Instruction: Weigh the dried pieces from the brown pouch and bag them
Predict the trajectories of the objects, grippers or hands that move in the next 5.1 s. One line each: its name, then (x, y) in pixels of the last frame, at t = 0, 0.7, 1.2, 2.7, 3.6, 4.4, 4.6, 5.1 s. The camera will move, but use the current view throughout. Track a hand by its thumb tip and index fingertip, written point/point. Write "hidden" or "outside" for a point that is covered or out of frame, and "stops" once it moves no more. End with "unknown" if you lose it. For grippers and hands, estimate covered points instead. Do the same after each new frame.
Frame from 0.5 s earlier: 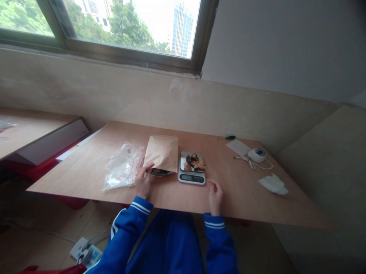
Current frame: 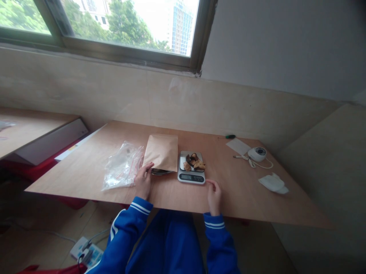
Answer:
clear zip bag: hidden hidden (125, 166) (166, 178) (172, 189) stops
bunch of brown and tan dried pieces: (198, 164) (198, 164) (198, 164) (198, 164) (196, 163) (199, 155) (194, 159) (177, 167)
left hand: (151, 168)/(154, 164) (141, 178)/(145, 168) (130, 171)/(129, 170) (154, 179)/(153, 177) (164, 176)/(164, 177) (162, 177)/(162, 177) (165, 178)/(165, 177) (162, 181)/(160, 183)
right hand: (211, 184)/(206, 182) (209, 184)/(204, 183) (210, 184)/(205, 183) (189, 178)/(185, 180) (195, 168)/(192, 164) (202, 161)/(200, 159) (200, 161)/(198, 159) (183, 169)/(180, 168)

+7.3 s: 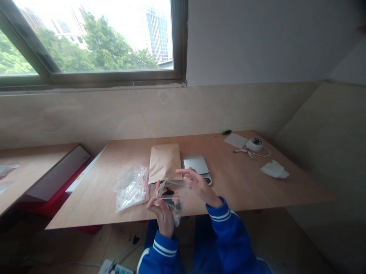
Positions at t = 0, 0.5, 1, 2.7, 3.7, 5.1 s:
clear zip bag: (173, 201) (171, 200) (169, 199) (186, 196) stops
bunch of brown and tan dried pieces: (174, 204) (173, 204) (172, 204) (189, 199) stops
right hand: (184, 177)/(176, 173) (191, 170)/(191, 164) (187, 178)/(184, 172) (201, 185)/(199, 186) (203, 184)/(201, 183) (200, 185)/(198, 182)

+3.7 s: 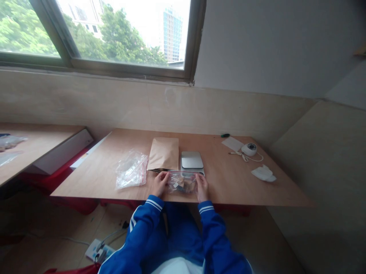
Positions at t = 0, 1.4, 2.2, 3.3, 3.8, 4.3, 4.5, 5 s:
right hand: (197, 175)/(195, 175) (194, 176)/(192, 174) (194, 176)/(192, 177) (192, 176)/(191, 177) stops

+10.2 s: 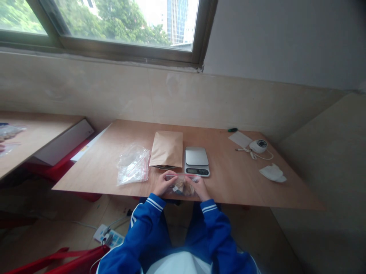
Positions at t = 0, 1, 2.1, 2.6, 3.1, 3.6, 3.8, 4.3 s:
clear zip bag: (183, 186) (183, 187) (177, 186) (209, 181) (219, 162) (215, 154) stops
bunch of brown and tan dried pieces: (183, 187) (183, 188) (177, 188) (207, 183) (220, 164) (216, 154) stops
left hand: (179, 177)/(177, 177) (179, 177)/(180, 177) (178, 178)/(177, 178) (165, 169)/(171, 173) (165, 171)/(170, 175) (166, 171)/(170, 174) (161, 169)/(159, 161) (161, 162)/(167, 157)
right hand: (186, 177)/(185, 176) (185, 178)/(183, 175) (180, 177)/(184, 176) (211, 170)/(216, 168) (225, 165)/(239, 163) (219, 155)/(218, 151) (203, 165)/(199, 162) (168, 172)/(163, 167)

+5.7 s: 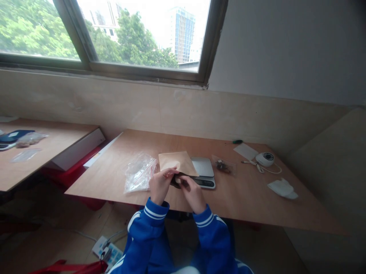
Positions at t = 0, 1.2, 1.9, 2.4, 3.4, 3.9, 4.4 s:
dark strip and pale round dried slice: (181, 181) (204, 167) stops
small pale dried slice: hidden hidden hidden hidden (183, 186) (207, 169) (196, 166)
left hand: (173, 172)/(178, 172) (174, 168)/(176, 171) (175, 173)/(178, 175) (175, 172)/(177, 174) (176, 171)/(177, 173) (168, 168)/(169, 169) (169, 168)/(168, 168)
right hand: (181, 183)/(177, 179) (183, 182)/(173, 173) (179, 178)/(174, 173) (180, 184)/(174, 180) (185, 189)/(180, 184) (208, 168)/(209, 165) (207, 178)/(200, 174)

